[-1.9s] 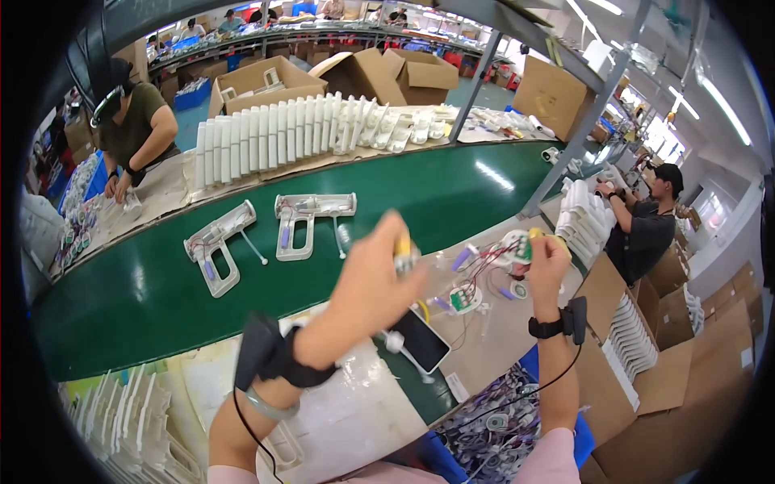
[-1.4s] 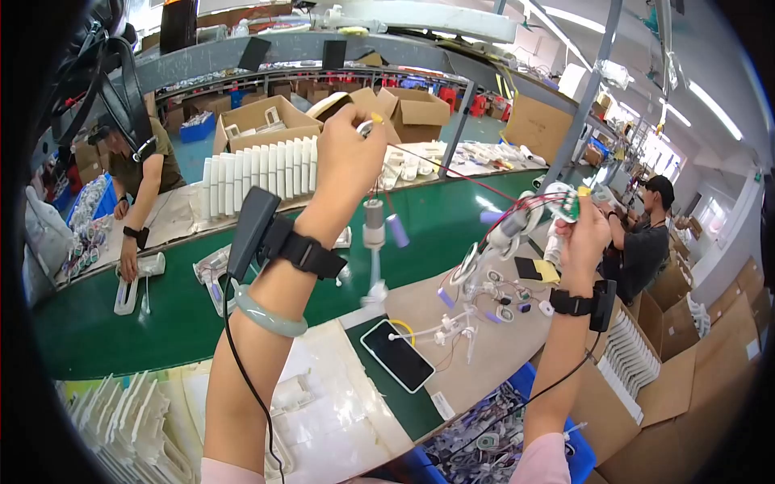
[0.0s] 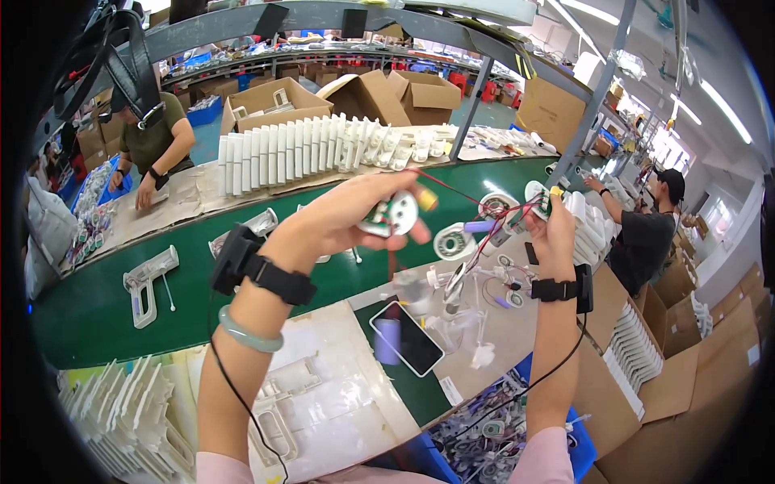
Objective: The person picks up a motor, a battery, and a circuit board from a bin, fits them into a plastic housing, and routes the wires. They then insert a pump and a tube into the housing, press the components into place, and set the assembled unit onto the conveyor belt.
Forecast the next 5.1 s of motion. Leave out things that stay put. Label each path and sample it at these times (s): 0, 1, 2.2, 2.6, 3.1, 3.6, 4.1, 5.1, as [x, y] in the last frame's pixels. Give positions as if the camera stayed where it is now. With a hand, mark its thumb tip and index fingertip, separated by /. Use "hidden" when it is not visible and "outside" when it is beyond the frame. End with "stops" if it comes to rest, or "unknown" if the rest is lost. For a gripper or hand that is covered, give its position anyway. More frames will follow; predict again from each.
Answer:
wired motor, pump, battery and circuit board assembly: [394, 236] [317, 286] [210, 258] [197, 292] [265, 351] [184, 322] [153, 335] [187, 371]
tangled bunch of wired components: [490, 230] [419, 296] [445, 306] [389, 313] [333, 313] [447, 304] [440, 314] [440, 314]
black smartphone in a pale case: [408, 339] [408, 339] [408, 339] [408, 339] [408, 339] [408, 339] [392, 338] hidden
left hand: [413, 167]/[431, 197] [347, 273]/[345, 272] [175, 171]/[192, 166] [169, 239]/[181, 228] [274, 355]/[271, 354] [150, 281]/[159, 286] [114, 299]/[121, 294] [151, 277]/[180, 288]
right hand: [554, 190]/[541, 193] [439, 298]/[437, 291] [459, 300]/[463, 287] [294, 337]/[288, 326] [363, 280]/[357, 271] [464, 268]/[464, 263] [407, 364]/[417, 325] [184, 289]/[177, 331]

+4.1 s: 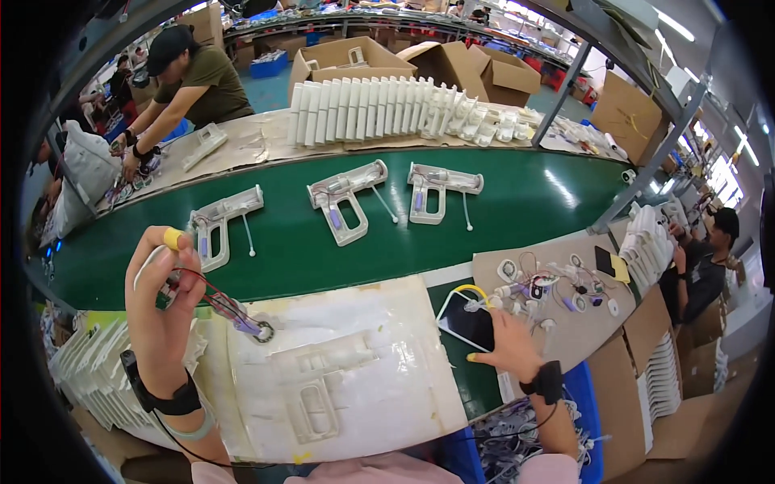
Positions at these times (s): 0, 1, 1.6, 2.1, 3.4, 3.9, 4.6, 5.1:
wired motor, pump, battery and circuit board assembly: [216, 299] [251, 342] [262, 262] [265, 239] [283, 256] [294, 251] [307, 295] [303, 354]
black smartphone in a pale case: [467, 322] hidden [484, 332] stops
left hand: [167, 250]/[177, 244] [232, 228]/[261, 243] [257, 245]/[274, 234] [256, 236]/[259, 233] [264, 244]/[270, 225] [283, 261]/[278, 248] [258, 314]/[245, 298] [284, 401]/[278, 389]
right hand: [476, 351]/[495, 312] [270, 246]/[248, 294] [253, 215]/[268, 220] [293, 187]/[277, 185] [292, 183]/[288, 223] [303, 219]/[299, 234] [342, 253]/[346, 277] [299, 361]/[313, 367]

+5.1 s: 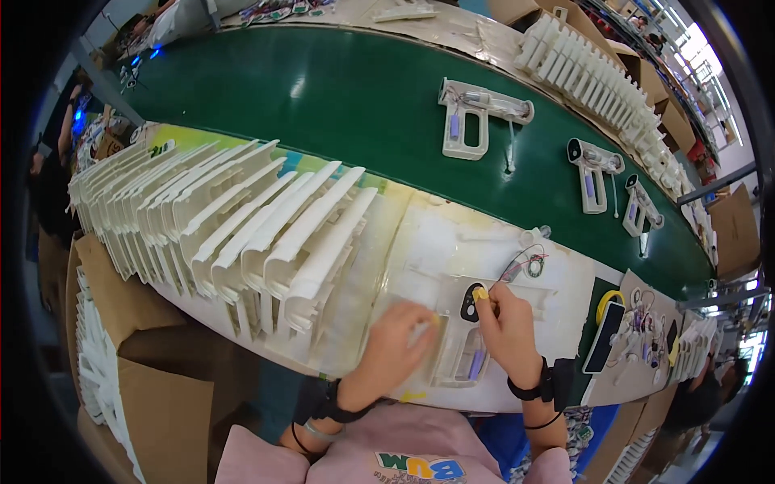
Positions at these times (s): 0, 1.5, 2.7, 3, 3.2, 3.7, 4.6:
wired motor, pump, battery and circuit board assembly: [488, 290] [452, 286] stops
left hand: [432, 335]/[431, 319] [433, 340]/[424, 298] [428, 333]/[419, 306] stops
right hand: [480, 296]/[492, 310] [482, 342]/[491, 331] [477, 378]/[481, 362] [467, 382]/[472, 367] [464, 379]/[467, 366] [477, 358]/[475, 350] [467, 354]/[465, 344]

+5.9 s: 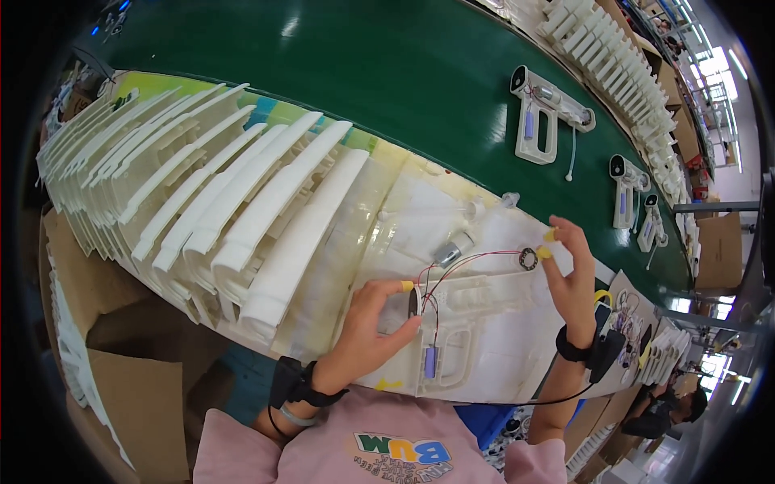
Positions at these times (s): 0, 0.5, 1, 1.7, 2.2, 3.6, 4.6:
wired motor, pump, battery and circuit board assembly: [448, 260] [445, 256] [455, 265] [450, 294] [448, 294] [444, 288] [481, 305]
white plastic spray gun housing half: [460, 317] [460, 317] [460, 317] [460, 317] [471, 325] [500, 317] [500, 317]
left hand: [411, 321]/[406, 286] [406, 316]/[402, 287] [408, 317]/[394, 301] [407, 317]/[395, 305] [413, 317]/[395, 303] [465, 228]/[474, 224] [536, 306]/[511, 303]
right hand: [537, 261]/[542, 238] [494, 227]/[489, 202] [497, 269]/[483, 251] [474, 308]/[471, 276] [391, 156]/[398, 140] [472, 355]/[477, 340] [545, 318]/[553, 313]

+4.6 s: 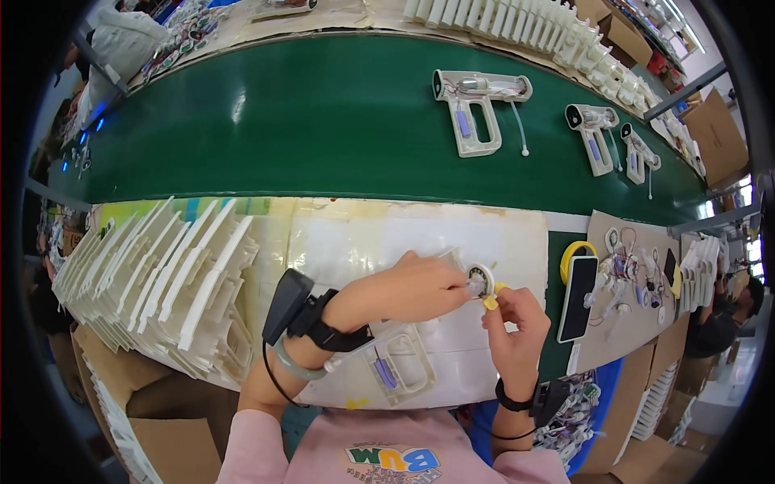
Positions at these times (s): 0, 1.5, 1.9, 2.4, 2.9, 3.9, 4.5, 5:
wired motor, pump, battery and circuit board assembly: [406, 312] [430, 306] [431, 307] [431, 306] [394, 311] [401, 316] [406, 313] [398, 317]
left hand: [466, 295]/[441, 301] [454, 280]/[451, 275] [455, 280]/[453, 276] [416, 260]/[416, 254] [368, 322]/[370, 313] [379, 324]/[377, 314] [384, 336]/[377, 315] [386, 333]/[377, 312]
right hand: [492, 303]/[497, 296] [492, 289]/[491, 280] [494, 286]/[493, 280] [487, 293]/[488, 274] [461, 303]/[457, 288] [442, 338]/[446, 323] [438, 347]/[429, 334] [444, 321]/[446, 302]

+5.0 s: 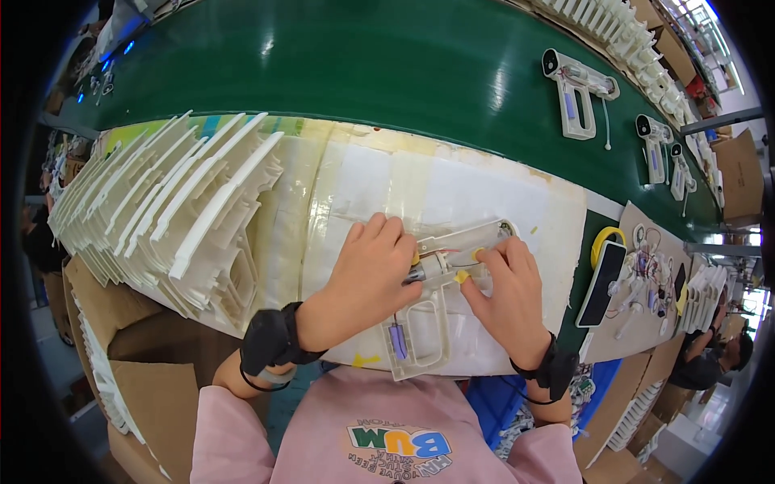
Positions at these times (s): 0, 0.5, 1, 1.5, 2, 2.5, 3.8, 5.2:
wired motor, pump, battery and circuit board assembly: [429, 269] [412, 271] [417, 281] [418, 281] [419, 282] [427, 277] [425, 275] [455, 293]
white plastic spray gun housing half: [434, 290] [423, 289] [424, 298] [426, 298] [422, 300] [421, 307] [421, 307] [434, 294]
left hand: [412, 285]/[407, 260] [377, 277]/[385, 260] [389, 275]/[395, 267] [391, 276]/[397, 270] [393, 277]/[400, 273] [391, 280]/[397, 274] [401, 306]/[398, 297] [442, 301]/[456, 292]
right hand: [476, 280]/[483, 260] [444, 282]/[436, 261] [455, 292]/[447, 270] [454, 294]/[443, 271] [462, 294]/[449, 277] [465, 295]/[469, 285] [461, 289]/[468, 278] [488, 319]/[490, 305]

